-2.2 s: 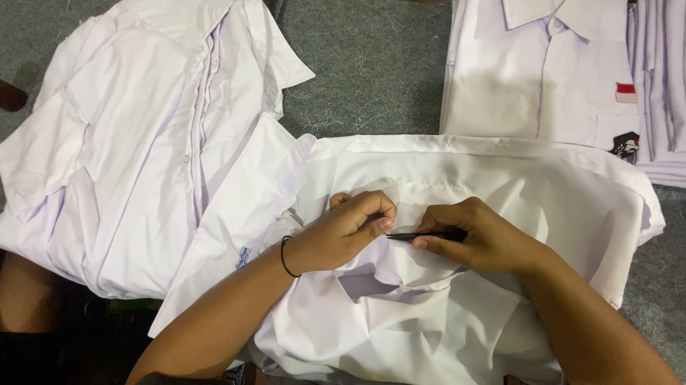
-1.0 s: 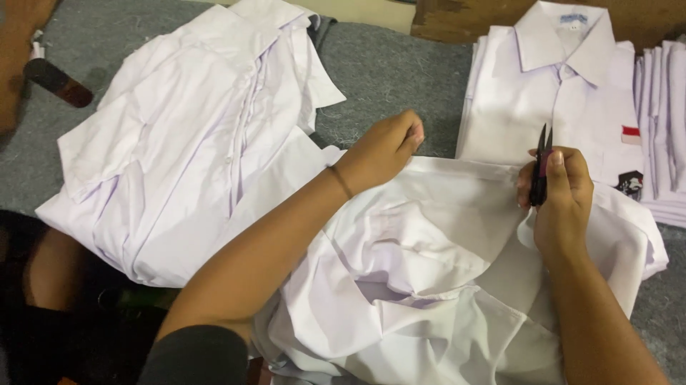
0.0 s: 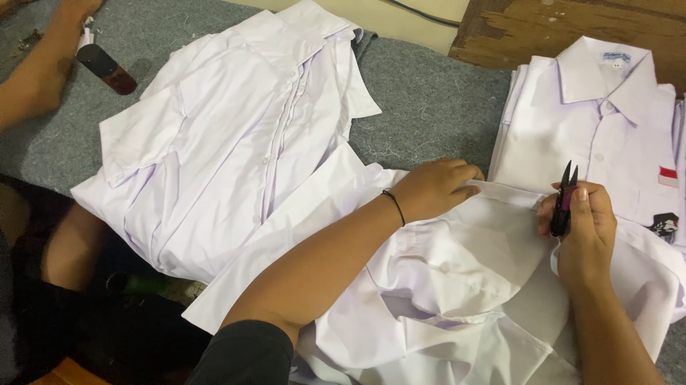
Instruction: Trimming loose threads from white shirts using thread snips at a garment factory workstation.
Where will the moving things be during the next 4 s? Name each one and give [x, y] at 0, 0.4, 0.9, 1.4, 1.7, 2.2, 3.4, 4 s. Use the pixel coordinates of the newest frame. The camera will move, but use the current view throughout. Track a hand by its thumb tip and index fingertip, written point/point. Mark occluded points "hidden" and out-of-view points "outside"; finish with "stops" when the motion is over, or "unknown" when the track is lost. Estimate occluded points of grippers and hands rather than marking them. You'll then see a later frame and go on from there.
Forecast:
black and pink thread snips: [563, 201] [563, 205] [541, 205] [539, 204] [540, 205] [551, 203] [537, 211] [543, 210]
left hand: [476, 190]/[476, 185] [462, 181]/[456, 181] [458, 194]/[452, 190] [448, 183]/[459, 183] [452, 190]/[460, 186] [456, 189]/[461, 187] [444, 186]/[461, 176] [441, 190]/[468, 175]
right hand: [582, 189]/[559, 191] [584, 192]/[559, 196] [552, 195]/[536, 207] [550, 193]/[532, 207] [551, 193]/[534, 207] [524, 203]/[539, 199] [511, 221]/[525, 209] [519, 215]/[532, 207]

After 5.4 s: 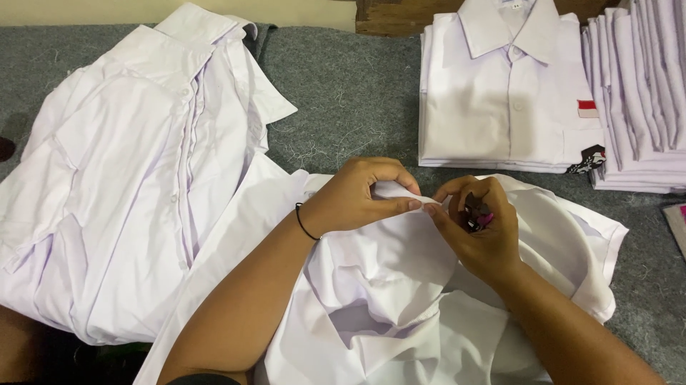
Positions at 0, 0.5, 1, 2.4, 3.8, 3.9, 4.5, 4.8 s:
black and pink thread snips: [476, 214] [486, 221] [451, 218] [447, 208] [445, 207] [443, 208] stops
left hand: [419, 205]/[420, 193] [420, 214]/[421, 192] [414, 188]/[424, 178] [417, 192]/[426, 186] [416, 178]/[424, 167] [415, 179]/[426, 158] [414, 179]/[419, 180] [412, 179]/[417, 181]
right hand: [429, 204]/[458, 206] [441, 205]/[466, 212] [444, 220]/[448, 246] [443, 212]/[440, 237] [442, 206]/[435, 219] [442, 208]/[437, 219] [437, 211]/[436, 218] [436, 212]/[434, 219]

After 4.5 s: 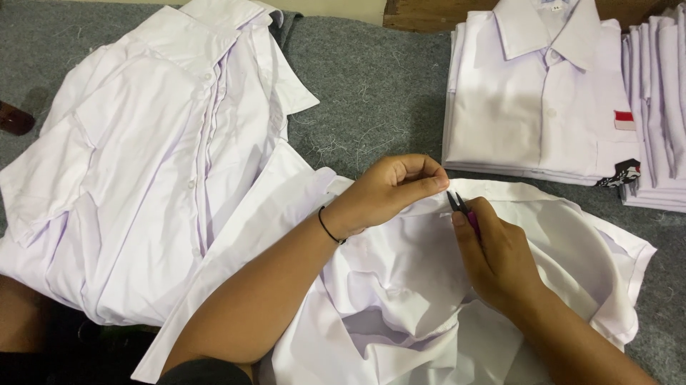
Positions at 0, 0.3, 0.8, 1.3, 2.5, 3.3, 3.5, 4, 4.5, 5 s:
black and pink thread snips: [465, 214] [464, 214] [467, 213] [464, 213] [470, 212] [471, 211] [472, 214] [469, 216] [483, 234] [477, 234]
left hand: [445, 182]/[449, 184] [442, 182]/[447, 184] [444, 180]/[446, 180] [442, 180]/[445, 181] [446, 187]/[448, 175] [444, 188]/[449, 167] [445, 189]/[450, 170] [445, 190]/[449, 171] [447, 196]/[451, 166] [446, 198]/[451, 163]
right hand: [462, 217]/[460, 224] [462, 218]/[458, 224] [465, 217]/[460, 225] [463, 215]/[458, 223] [466, 210]/[457, 235] [468, 211]/[457, 234] [468, 213]/[459, 231] [468, 216]/[462, 230] [501, 200]/[455, 240] [484, 199]/[467, 243]

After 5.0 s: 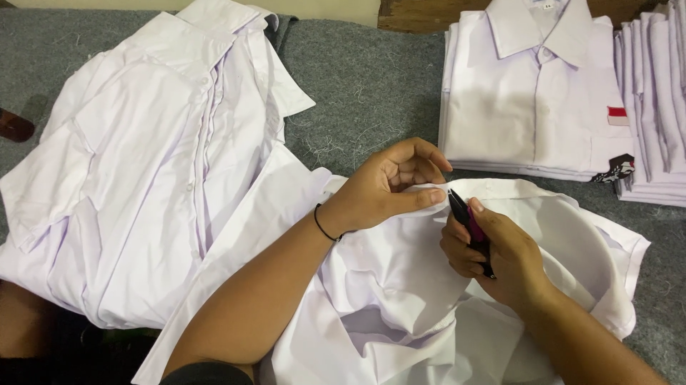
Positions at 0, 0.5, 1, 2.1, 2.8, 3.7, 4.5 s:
black and pink thread snips: [472, 231] [479, 228] [504, 210] [478, 211] [490, 202] [482, 198] [472, 212]
left hand: [440, 196]/[444, 161] [437, 190]/[442, 162] [442, 196]/[453, 173] [448, 205]/[451, 185] [444, 202]/[439, 190] [439, 194]/[439, 177] [439, 194]/[436, 178]
right hand: [478, 197]/[462, 240] [494, 200]/[459, 236] [465, 205]/[472, 195] [459, 200]/[458, 201] [456, 200]/[462, 195] [491, 197]/[464, 197] [456, 207]/[453, 194]

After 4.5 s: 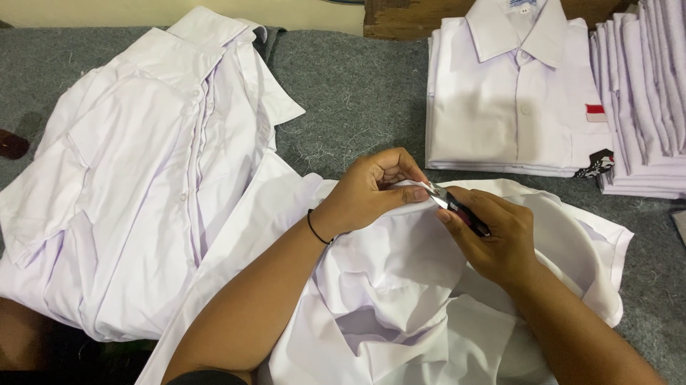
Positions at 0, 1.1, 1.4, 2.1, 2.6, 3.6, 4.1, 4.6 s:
black and pink thread snips: [458, 210] [462, 210] [464, 211] [471, 179] [456, 196] [456, 203] stops
left hand: [425, 193]/[422, 179] [426, 191]/[423, 177] [425, 189]/[422, 175] [424, 182]/[435, 148] [421, 187]/[434, 158] [423, 194]/[431, 165] [423, 189]/[429, 163] [422, 185]/[427, 161]
right hand: [442, 206]/[440, 193] [445, 205]/[440, 197] [445, 206]/[440, 200] [476, 184]/[452, 183] [472, 193]/[443, 203] [462, 196]/[450, 211] [460, 196]/[446, 211] [442, 208]/[447, 195]

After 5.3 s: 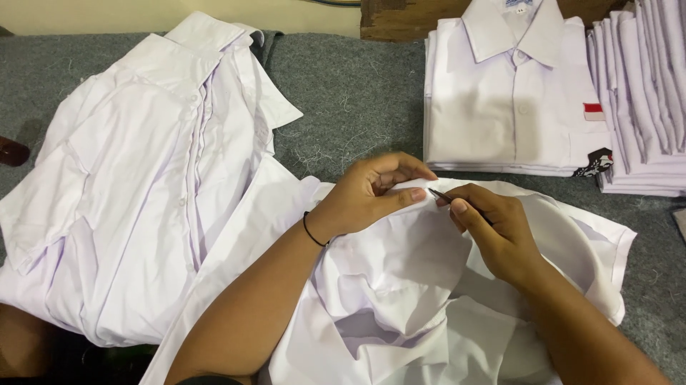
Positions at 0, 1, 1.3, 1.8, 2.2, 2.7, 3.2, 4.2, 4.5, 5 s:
left hand: [424, 193]/[431, 171] [421, 187]/[425, 177] [421, 189]/[425, 180] [418, 188]/[422, 181] [416, 183]/[415, 179] [420, 188]/[419, 183] stops
right hand: [459, 197]/[438, 203] [448, 211]/[447, 193] [448, 202]/[450, 179] [449, 204]/[452, 177] [449, 206]/[461, 182] [448, 209]/[452, 184] [446, 210]/[453, 189] [451, 209]/[456, 197] stops

